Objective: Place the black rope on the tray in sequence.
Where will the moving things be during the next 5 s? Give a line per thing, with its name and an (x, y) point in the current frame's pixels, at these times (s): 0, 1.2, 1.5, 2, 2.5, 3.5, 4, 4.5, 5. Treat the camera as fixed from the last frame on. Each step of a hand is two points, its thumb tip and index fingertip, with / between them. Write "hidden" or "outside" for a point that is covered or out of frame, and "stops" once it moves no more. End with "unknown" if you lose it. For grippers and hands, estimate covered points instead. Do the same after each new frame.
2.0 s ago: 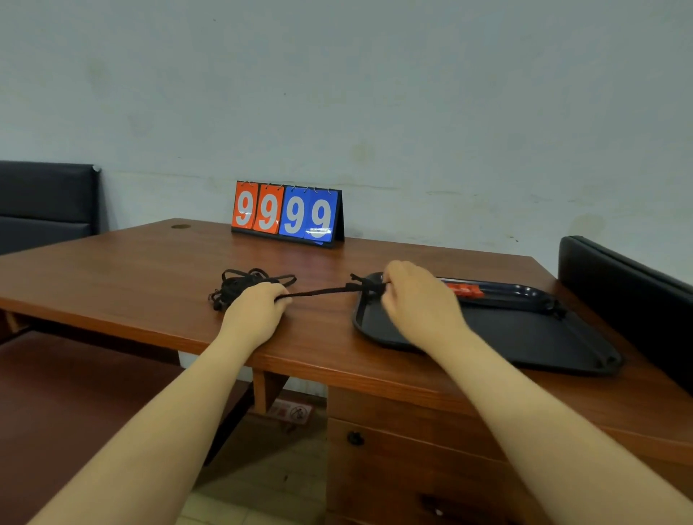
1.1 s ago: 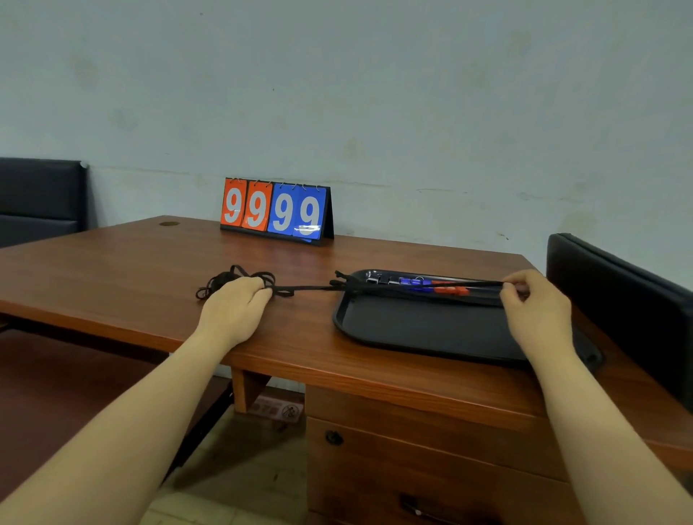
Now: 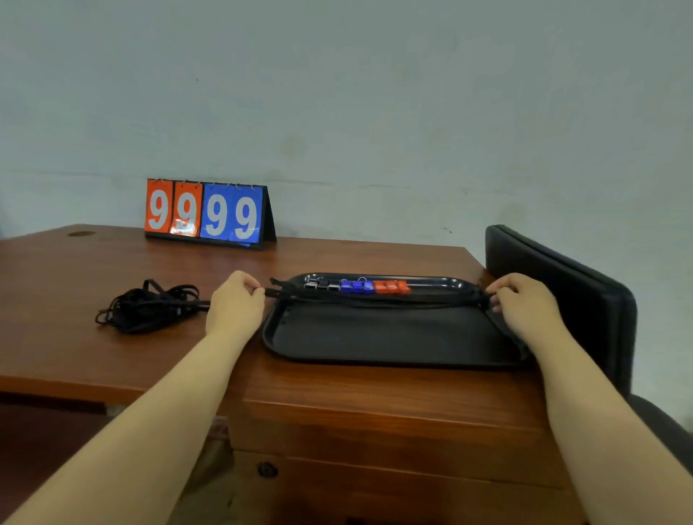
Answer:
tangled bundle of black ropes: (147, 308) (147, 308) (147, 308) (147, 308) (147, 308) (147, 308) (167, 304) (171, 303) (145, 315)
left hand: (258, 285)/(258, 284) (268, 295)/(279, 279) (282, 298)/(287, 282) (276, 305)/(295, 299) (280, 303)/(282, 286) (188, 288)/(185, 267) (171, 307)/(163, 295) (147, 296)/(146, 304) (195, 301)/(205, 298)
right hand: (504, 288)/(487, 289) (479, 301)/(471, 287) (473, 307)/(461, 291) (471, 310)/(458, 294) (470, 310)/(457, 293) (350, 298)/(348, 302) (203, 323)/(187, 319) (190, 332)/(163, 314) (193, 291)/(192, 285)

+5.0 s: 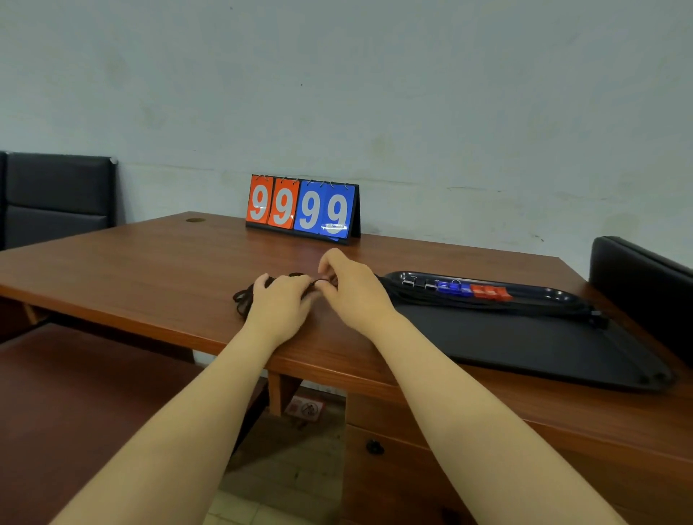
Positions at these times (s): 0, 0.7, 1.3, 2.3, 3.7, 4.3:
black rope: (314, 281) (365, 289) (382, 284) (391, 310) (396, 283) (410, 301)
tangled bundle of black ropes: (265, 296) (282, 293) (298, 278) (304, 299) (255, 302) (259, 305)
left hand: (314, 288)/(320, 286) (303, 290)/(295, 269) (317, 285)/(294, 271) (320, 301)/(316, 297) (298, 266)/(278, 280) (310, 275)/(289, 288)
right hand: (319, 278)/(318, 273) (471, 284)/(473, 286) (494, 282)/(487, 283) (481, 284)/(462, 282) (522, 276)/(516, 280) (541, 276)/(533, 293)

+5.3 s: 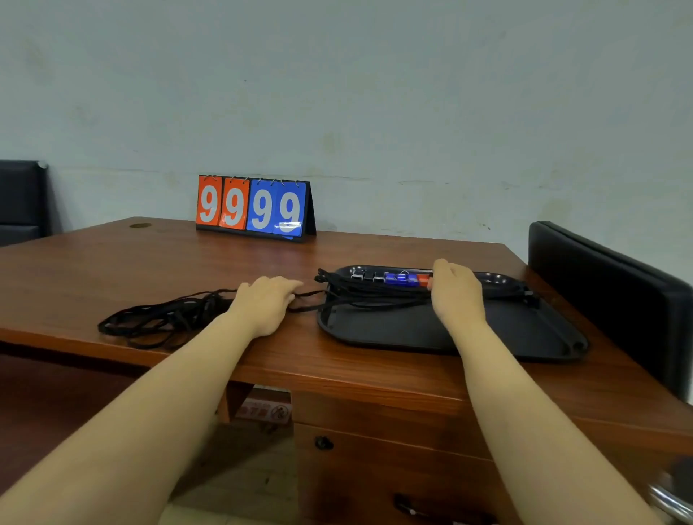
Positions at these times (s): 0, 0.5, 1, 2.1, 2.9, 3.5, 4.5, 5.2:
black rope: (357, 301) (407, 268) (423, 293) (418, 293) hidden hidden hidden hidden
tangled bundle of black ropes: (168, 318) (168, 318) (168, 318) (168, 318) (168, 318) (213, 297) (240, 292) (252, 299)
left hand: (292, 292)/(303, 279) (286, 270)/(289, 267) (299, 273)/(306, 269) (319, 283)/(333, 282) (273, 301)/(226, 257) (245, 300)/(232, 280) (233, 276)/(242, 279) (279, 295)/(276, 287)
right hand: (436, 263)/(426, 284) (537, 267)/(528, 265) (549, 275)/(535, 277) (514, 297)/(501, 296) (371, 286)/(369, 291) (272, 298)/(254, 291) (274, 306)/(235, 271) (273, 261)/(272, 243)

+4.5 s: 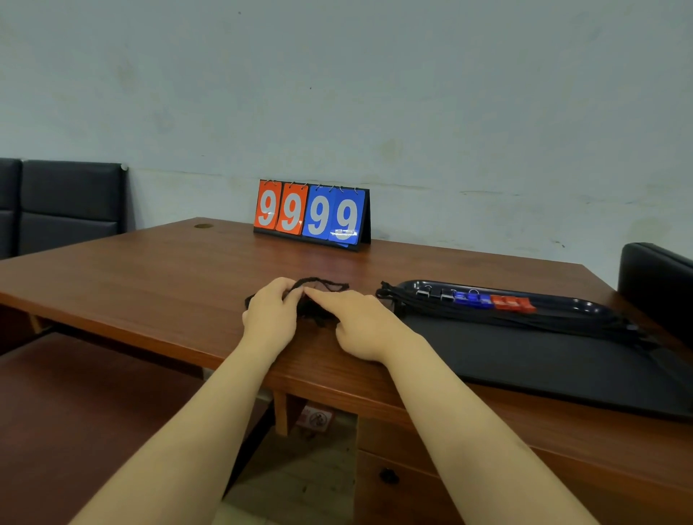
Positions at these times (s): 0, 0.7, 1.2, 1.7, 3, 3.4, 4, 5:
black rope: hidden (342, 288) (350, 276) (349, 308) (374, 302) (396, 304) (387, 301) (405, 298)
tangled bundle of black ropes: (303, 301) (316, 310) (283, 307) (262, 314) (259, 312) (299, 310) (289, 305) (309, 306)
left hand: (299, 285)/(307, 289) (346, 309)/(342, 299) (286, 302)/(281, 281) (312, 303)/(309, 298) (296, 299)/(302, 297) (321, 280)/(315, 292) (275, 274)/(269, 287) (324, 288)/(322, 283)
right hand: (340, 320)/(303, 280) (344, 274)/(344, 255) (422, 249)/(432, 240) (393, 256)/(385, 256) (452, 300)/(468, 308) (484, 313)/(493, 319) (474, 316)/(484, 318) (490, 296)/(502, 315)

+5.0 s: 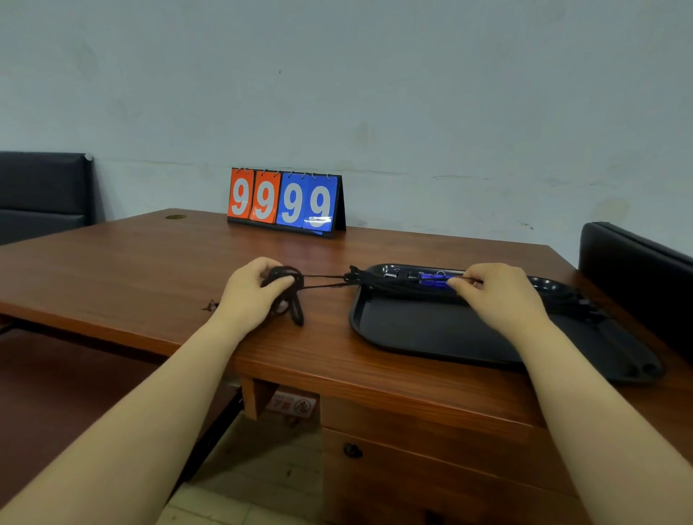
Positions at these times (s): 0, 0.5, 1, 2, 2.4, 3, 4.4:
black rope: (368, 280) (347, 274) (368, 300) (366, 293) (364, 303) (360, 287) (373, 291)
tangled bundle of black ropes: (276, 292) (265, 280) (277, 298) (270, 305) (267, 304) (277, 275) (281, 285)
left hand: (288, 273)/(286, 268) (224, 257)/(227, 252) (300, 283)/(303, 273) (307, 292)/(304, 297) (294, 296)/(303, 281) (254, 249)/(261, 252) (224, 261)/(223, 258)
right hand: (450, 275)/(461, 294) (445, 275)/(461, 294) (426, 297)/(435, 304) (440, 286)/(441, 297) (427, 300)/(422, 309) (423, 303)/(422, 277) (469, 273)/(470, 295)

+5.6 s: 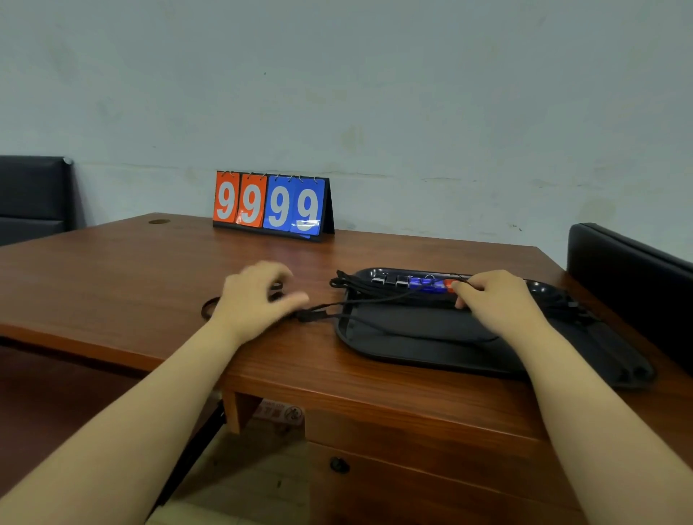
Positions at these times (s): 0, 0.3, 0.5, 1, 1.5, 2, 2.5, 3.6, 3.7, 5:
black rope: (384, 312) (378, 293) (383, 313) (389, 317) (381, 333) (391, 332) (424, 277) (452, 304) stops
tangled bundle of black ropes: (254, 305) (239, 285) (239, 297) (234, 304) (217, 303) stops
left hand: (305, 290)/(295, 276) (227, 260)/(228, 257) (247, 271)/(245, 262) (312, 304)/(293, 303) (255, 268)/(250, 275) (341, 304)/(332, 320) (305, 258)/(309, 262) (343, 276)/(337, 279) (344, 277)/(337, 280) (345, 279)/(343, 283)
right hand: (456, 279)/(457, 306) (482, 276)/(478, 300) (482, 279)/(478, 303) (489, 283)/(483, 304) (483, 295)/(483, 314) (476, 285)/(485, 299) (563, 278)/(545, 281) (595, 297)/(589, 302) (596, 298)/(593, 298) (589, 291)/(586, 302)

